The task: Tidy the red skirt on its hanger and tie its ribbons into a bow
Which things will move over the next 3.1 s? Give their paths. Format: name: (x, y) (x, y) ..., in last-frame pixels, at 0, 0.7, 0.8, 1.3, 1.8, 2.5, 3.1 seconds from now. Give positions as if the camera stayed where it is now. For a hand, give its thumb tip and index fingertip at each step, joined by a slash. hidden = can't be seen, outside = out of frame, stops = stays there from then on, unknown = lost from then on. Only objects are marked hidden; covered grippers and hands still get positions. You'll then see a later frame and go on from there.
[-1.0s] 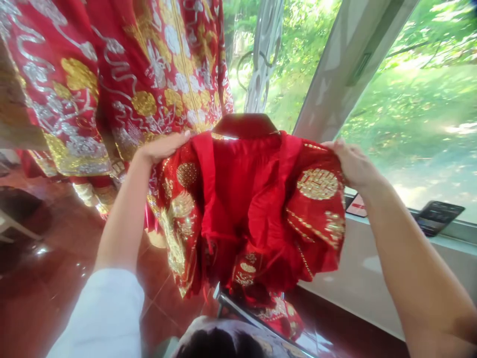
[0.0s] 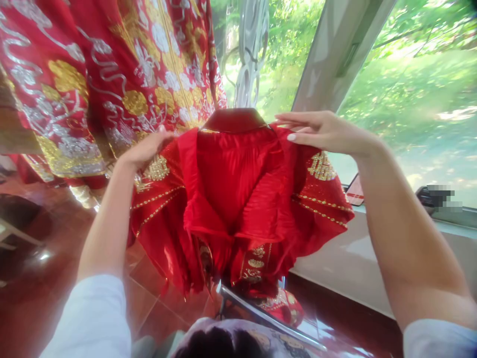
red pleated skirt with gold embroidery and ribbons: (238, 209) (236, 206) (236, 206) (235, 198) (234, 199) (239, 194) (240, 196)
right hand: (287, 137)/(277, 122) (295, 201)/(307, 193) (282, 224)/(296, 224) (232, 225)/(236, 237) (240, 235)/(243, 243) (226, 254)/(226, 258) (224, 245)/(227, 260)

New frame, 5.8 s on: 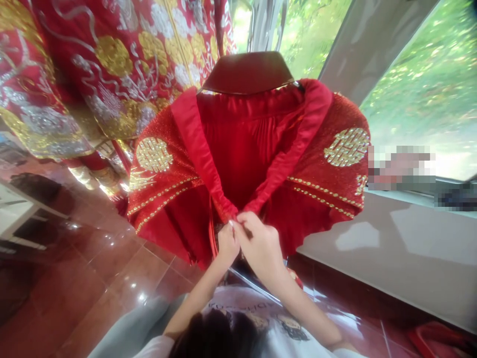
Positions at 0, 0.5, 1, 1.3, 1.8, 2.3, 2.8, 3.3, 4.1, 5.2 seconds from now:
red pleated skirt with gold embroidery and ribbons: (244, 184) (244, 184) (234, 189) (240, 179) (252, 174) (248, 174) (239, 180) (241, 180) (245, 188) (243, 189)
right hand: (238, 222)/(236, 225) (239, 239)/(241, 248) (243, 221)/(244, 223) (239, 228)/(242, 240) (228, 228)/(228, 230) (226, 233)/(228, 240) (227, 232)/(228, 237) (230, 239)/(232, 248) (282, 213)/(280, 211) (275, 183)/(287, 185)

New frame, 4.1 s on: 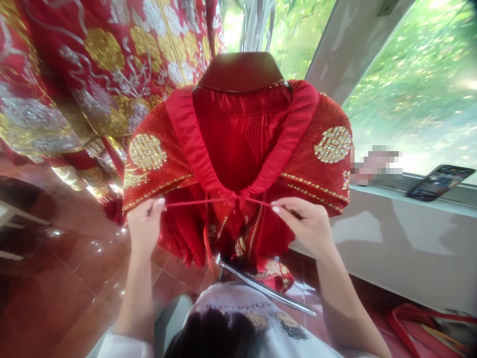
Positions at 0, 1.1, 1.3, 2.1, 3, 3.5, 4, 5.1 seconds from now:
left hand: (162, 200)/(164, 210) (202, 184)/(192, 189) (205, 194)/(207, 195) (232, 191)/(234, 194) (222, 186)/(219, 190) (223, 182)/(216, 186) (219, 184)/(213, 183) (190, 108)/(173, 112)
right hand: (274, 207)/(272, 205) (267, 178)/(278, 180) (252, 194)/(260, 190) (238, 187)/(225, 169) (250, 181)/(257, 159) (248, 189)/(255, 162) (256, 191)/(256, 175) (296, 108)/(298, 90)

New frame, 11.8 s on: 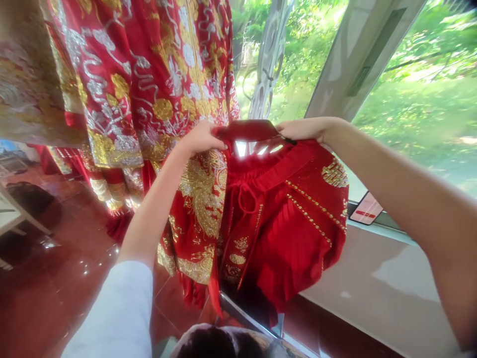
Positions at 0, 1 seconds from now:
left hand: (225, 149)/(224, 144) (231, 143)/(227, 132)
right hand: (266, 151)/(261, 154) (261, 155)/(262, 144)

